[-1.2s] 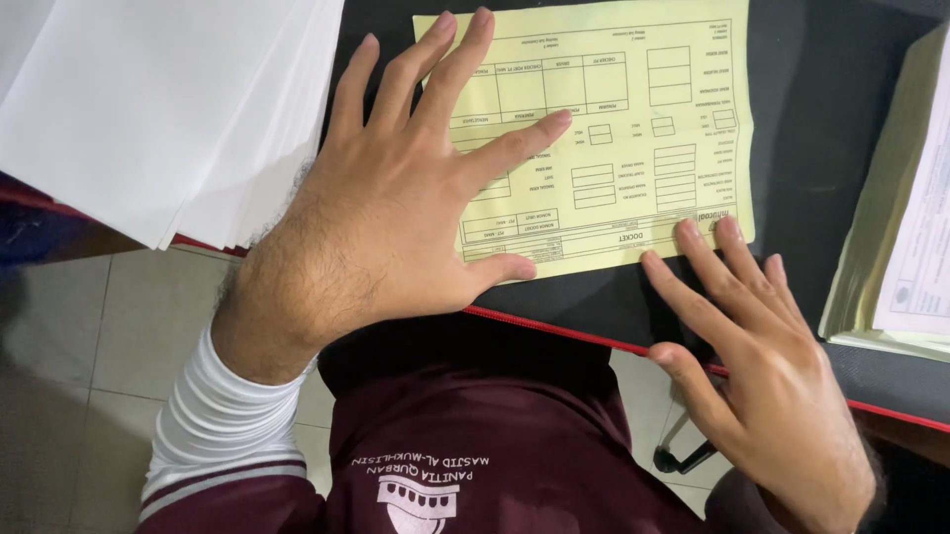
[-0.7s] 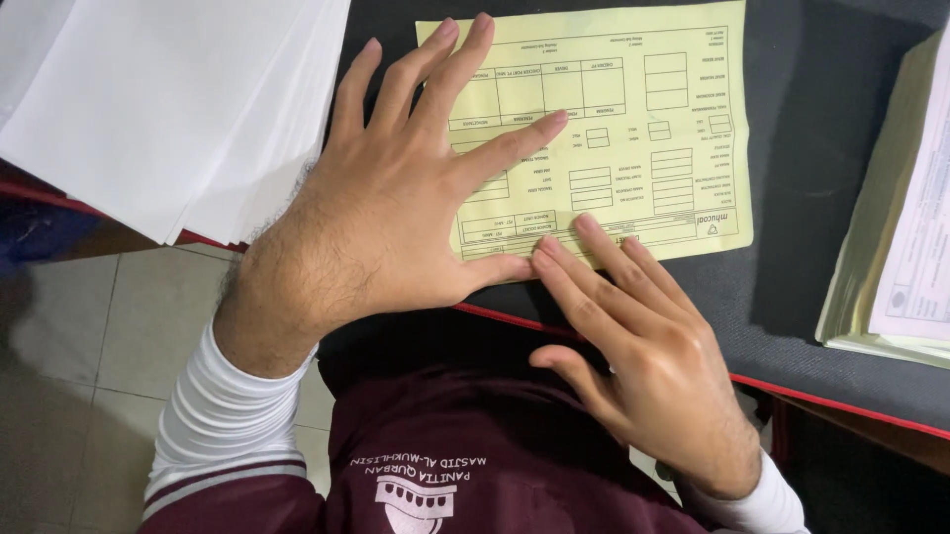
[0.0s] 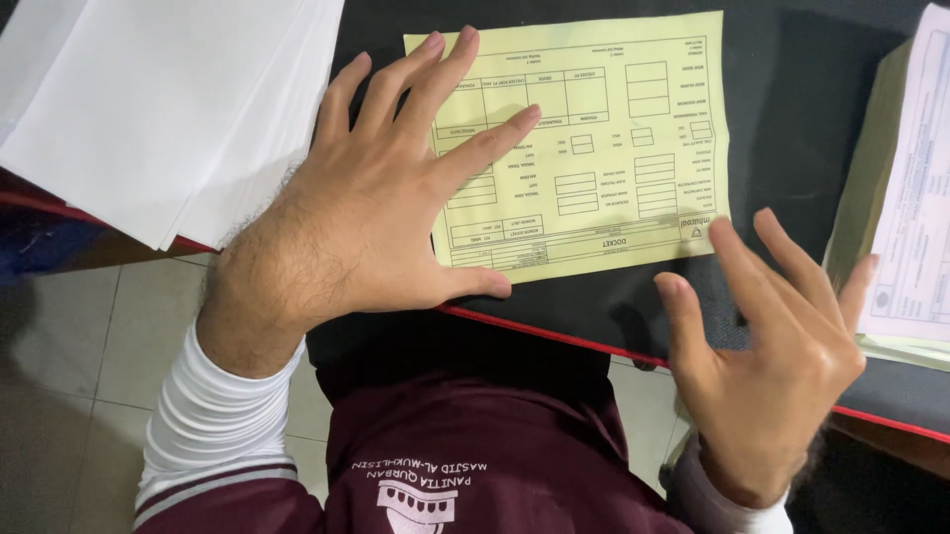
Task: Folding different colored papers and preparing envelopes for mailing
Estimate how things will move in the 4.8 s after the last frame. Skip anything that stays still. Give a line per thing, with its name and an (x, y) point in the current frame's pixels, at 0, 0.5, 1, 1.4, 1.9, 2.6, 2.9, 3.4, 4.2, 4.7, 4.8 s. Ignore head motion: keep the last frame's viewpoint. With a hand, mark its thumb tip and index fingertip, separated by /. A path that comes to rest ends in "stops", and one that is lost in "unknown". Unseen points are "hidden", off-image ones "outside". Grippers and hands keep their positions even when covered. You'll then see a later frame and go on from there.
yellow docket form: (573, 151) (573, 151) (573, 151) (573, 151) (573, 151) (575, 147) (574, 146) (577, 136) (565, 138) (549, 144) (546, 143)
left hand: (509, 301)/(535, 113) (512, 299)/(538, 113) (510, 296)/(536, 114) (509, 301)/(537, 109) (512, 300)/(533, 111) (484, 171)/(471, 47) (471, 163)/(502, 47) (421, 141)/(504, 153) (657, 226)/(684, 192) (628, 246)/(643, 229) (622, 246)/(638, 231)
right hand: (655, 273)/(689, 239) (564, 309)/(563, 272) (514, 334)/(518, 265) (668, 251)/(678, 275) (736, 241)/(758, 207) (659, 135)/(668, 52) (666, 128)/(692, 14) (716, 120)/(734, 97) (658, 181)/(673, 142) (665, 225)/(642, 132) (668, 232)/(640, 132)

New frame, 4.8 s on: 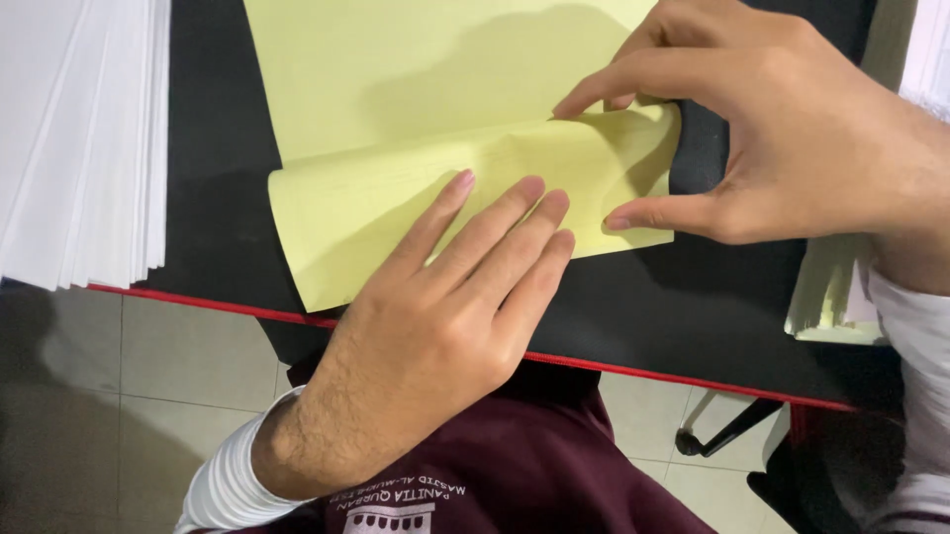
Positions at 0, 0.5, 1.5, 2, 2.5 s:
yellow docket form: (466, 131) (461, 137) (537, 109) (484, 114) (491, 108)
left hand: (539, 258)/(557, 238) (547, 260)/(559, 250) (537, 273)/(539, 267) (585, 350)/(568, 226) (581, 354)/(556, 217)
right hand: (609, 229)/(568, 110) (626, 248)/(559, 114) (672, 84)/(687, 102) unknown

